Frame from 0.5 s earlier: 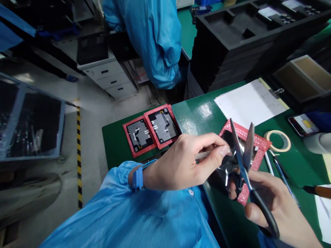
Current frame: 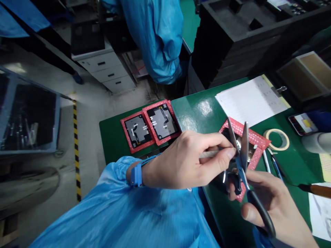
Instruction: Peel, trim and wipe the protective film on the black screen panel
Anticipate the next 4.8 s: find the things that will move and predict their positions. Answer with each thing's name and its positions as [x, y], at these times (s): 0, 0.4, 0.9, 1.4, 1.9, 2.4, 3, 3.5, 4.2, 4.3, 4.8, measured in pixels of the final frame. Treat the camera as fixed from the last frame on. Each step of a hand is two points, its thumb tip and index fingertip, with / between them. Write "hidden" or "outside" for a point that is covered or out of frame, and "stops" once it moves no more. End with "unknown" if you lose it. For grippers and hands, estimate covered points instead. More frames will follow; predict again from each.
black-handled scissors: [241, 167] [240, 169] [239, 169] [238, 167] [238, 167] [238, 168] [238, 167] [234, 163] [237, 162] [238, 165] [243, 172]
small pale strip: [211, 154] [212, 155] [213, 155] [212, 154] [212, 154] [210, 154] [206, 153] [176, 131] [209, 129] [215, 132] [241, 148]
left hand: [235, 154]/[229, 160] [237, 155]/[230, 162] [234, 154]/[230, 161] [231, 152]/[229, 161] [230, 151]/[228, 161] [231, 151]/[227, 162] [228, 150]/[225, 159] [199, 130]/[179, 142] [218, 133]/[224, 143] [224, 136]/[230, 144] [247, 146]/[261, 147]
right hand: [233, 207]/[232, 198] [229, 208]/[232, 197] [226, 205]/[232, 195] [227, 203]/[236, 198] [222, 199]/[234, 197] [220, 197]/[231, 196] [226, 194]/[228, 193] [230, 173]/[244, 179] [236, 182]/[238, 182] [235, 184]/[237, 184] [232, 185]/[238, 191]

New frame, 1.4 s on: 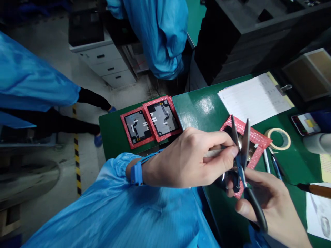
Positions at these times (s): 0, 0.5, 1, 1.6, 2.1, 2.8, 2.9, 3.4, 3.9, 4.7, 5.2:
black-handled scissors: [241, 166] [240, 166] [240, 167] [241, 166] [236, 162] [239, 161] [239, 164] [244, 171] [254, 180] [243, 192] [248, 198]
small pale strip: [215, 152] [214, 153] [212, 152] [208, 151] [178, 128] [213, 126] [219, 130] [246, 147] [261, 162] [289, 190] [273, 203]
left hand: [234, 150]/[231, 160] [233, 150]/[231, 160] [235, 150]/[230, 161] [231, 148]/[228, 158] [203, 127]/[181, 139] [223, 131]/[228, 141] [228, 134]/[234, 142] [252, 145]/[267, 147] [258, 147]/[275, 152] [289, 192]/[324, 185] [295, 207]/[314, 206]
right hand: [229, 202]/[236, 196] [224, 198]/[235, 196] [222, 195]/[232, 195] [228, 193]/[229, 191] [232, 172]/[245, 178] [237, 181]/[238, 181] [236, 183]/[238, 182] [232, 183]/[237, 189] [245, 183]/[241, 195] [239, 192]/[234, 198] [247, 193]/[240, 203]

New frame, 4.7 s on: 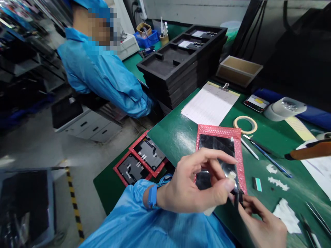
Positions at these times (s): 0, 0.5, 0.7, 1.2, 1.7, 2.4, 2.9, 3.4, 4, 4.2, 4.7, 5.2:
black-handled scissors: [237, 189] [241, 194] [246, 192] [261, 198] [254, 201] [242, 204] [238, 201] [236, 198] [239, 199] [239, 198] [244, 202] [249, 204]
small pale strip: [228, 180] [227, 197] [229, 198] [224, 193] [236, 185] hidden hidden hidden hidden hidden [225, 183] [206, 182]
left hand: [232, 181]/[238, 166] [243, 191]/[250, 184] [243, 189]/[250, 182] [237, 187]/[243, 176] [249, 197]/[240, 191] [269, 209]/[234, 201] [268, 212]/[231, 198] [261, 206]/[230, 197] [254, 205]/[229, 193] [252, 203]/[228, 191] [255, 206]/[226, 189] [235, 179]/[231, 184]
right hand: [230, 193]/[237, 200] [232, 191]/[241, 203] [232, 194]/[243, 206] [237, 204]/[248, 210] [243, 235]/[237, 215] [230, 238]/[221, 200] [223, 238]/[220, 202] [219, 229]/[227, 211] [222, 234]/[228, 217] [227, 240]/[223, 208] outside/[227, 205] outside/[227, 204]

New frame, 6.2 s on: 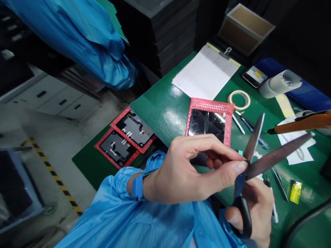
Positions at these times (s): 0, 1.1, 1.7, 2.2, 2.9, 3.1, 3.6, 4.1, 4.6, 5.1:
black-handled scissors: [243, 175] [244, 176] [241, 173] [240, 172] [239, 172] [243, 173] [244, 175] [248, 173] [250, 168] [251, 171]
small pale strip: hidden hidden hidden hidden [237, 157] [238, 158] [207, 166] [225, 154] [225, 151] [230, 153]
left hand: [266, 178]/[247, 169] [248, 161]/[250, 162] [241, 158]/[245, 159] [242, 159]/[244, 159] [240, 158]/[242, 157] [242, 159]/[242, 156] [237, 157]/[241, 157] [236, 154]/[247, 140] [233, 151]/[240, 148] [232, 155]/[235, 145]
right hand: [226, 216]/[222, 180] [227, 224]/[225, 184] [224, 215]/[228, 192] [220, 208]/[225, 190] [220, 208]/[222, 190] [228, 212]/[221, 183] [236, 220]/[218, 178] [236, 208]/[226, 188] [239, 197]/[227, 183] [242, 188]/[227, 180]

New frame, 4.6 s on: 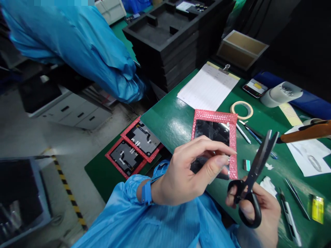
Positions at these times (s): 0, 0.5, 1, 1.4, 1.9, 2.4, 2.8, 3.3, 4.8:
black-handled scissors: [252, 176] [255, 180] [236, 172] [212, 147] [209, 91] [210, 91] [210, 90] [208, 96] [212, 100]
small pale strip: [225, 159] [228, 161] [194, 149] [177, 143] [165, 124] [151, 54] outside hidden hidden
left hand: [231, 160]/[237, 156] [230, 163]/[231, 154] [220, 154]/[227, 154] [177, 128]/[177, 130] [164, 107]/[160, 110] [137, 28]/[139, 34] outside [204, 96]/[206, 92] [238, 28]/[234, 31]
right hand: [242, 204]/[232, 192] [246, 197]/[233, 190] [220, 178]/[226, 188] [207, 150]/[217, 161] [208, 97]/[212, 98] [213, 100]/[211, 99] [213, 100]/[210, 99] [206, 104]/[208, 102] [211, 104]/[212, 107]

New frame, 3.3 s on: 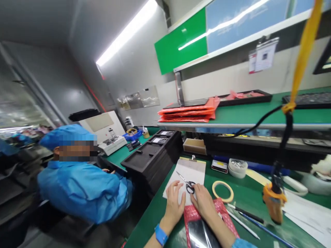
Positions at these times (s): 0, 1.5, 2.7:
left hand: [179, 189]/[180, 185] [183, 139]/[183, 140] [184, 138]/[184, 139]
right hand: [188, 192]/[189, 189] [191, 191]/[195, 194] [189, 149]/[193, 146]

